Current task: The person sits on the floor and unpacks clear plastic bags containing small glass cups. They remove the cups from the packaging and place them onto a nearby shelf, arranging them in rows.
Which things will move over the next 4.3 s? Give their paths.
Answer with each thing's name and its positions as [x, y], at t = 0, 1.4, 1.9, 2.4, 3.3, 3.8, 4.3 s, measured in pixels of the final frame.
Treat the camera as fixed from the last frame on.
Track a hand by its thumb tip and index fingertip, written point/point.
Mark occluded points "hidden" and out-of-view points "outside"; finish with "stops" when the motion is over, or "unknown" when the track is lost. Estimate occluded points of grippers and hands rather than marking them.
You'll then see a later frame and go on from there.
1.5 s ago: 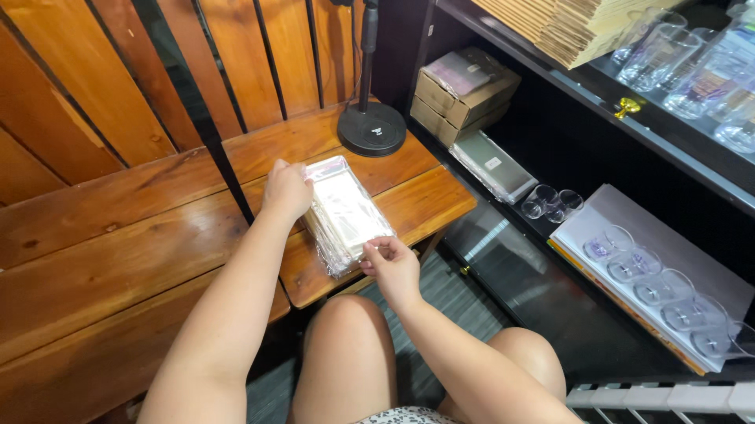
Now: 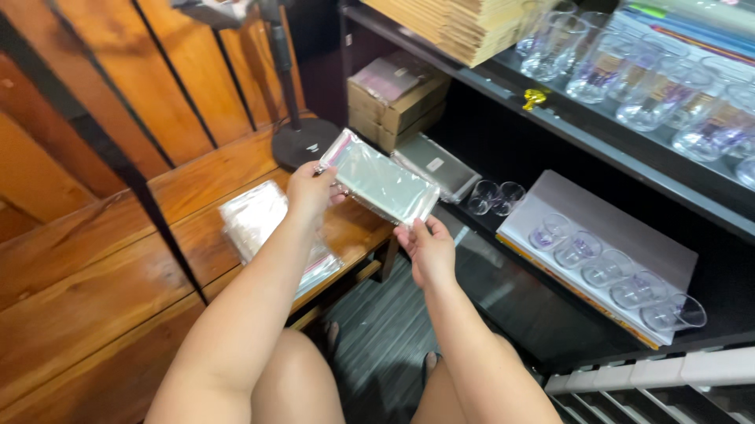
pack of clear plastic bags with pink strip: [380, 179] [460, 149] [438, 152] [444, 160] [444, 165] stops
left hand: [332, 168]/[325, 165] [418, 134]/[417, 136] [400, 138]/[396, 141] [410, 151]/[409, 153] [413, 156]/[404, 158] [409, 161]/[394, 159] [241, 194]/[235, 191]
right hand: [418, 222]/[419, 217] [484, 178]/[481, 176] [464, 186]/[461, 183] [465, 190]/[461, 186] [472, 193]/[463, 203] [468, 193]/[446, 207] [385, 222]/[382, 234]

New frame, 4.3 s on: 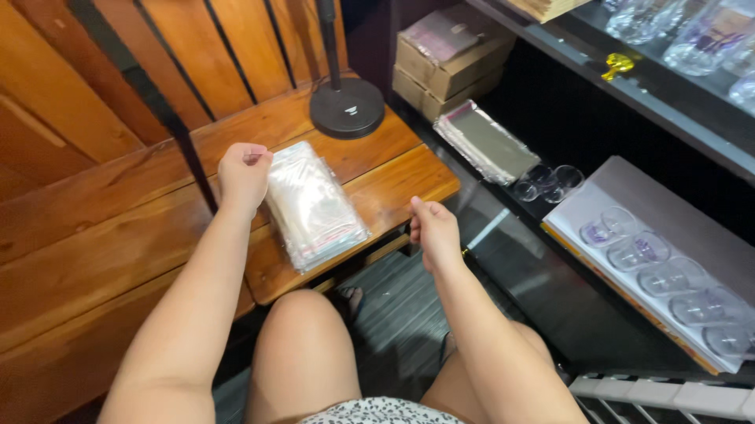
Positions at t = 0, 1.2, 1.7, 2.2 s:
pack of clear plastic bags with pink strip: [311, 203] [307, 206] [318, 202] [391, 169]
left hand: [270, 155]/[265, 151] [266, 190]/[258, 186] [266, 188]/[265, 185] [334, 146]/[329, 144]
right hand: [415, 199]/[410, 211] [344, 244]/[348, 246] [354, 244]/[362, 248] [424, 215]/[432, 215]

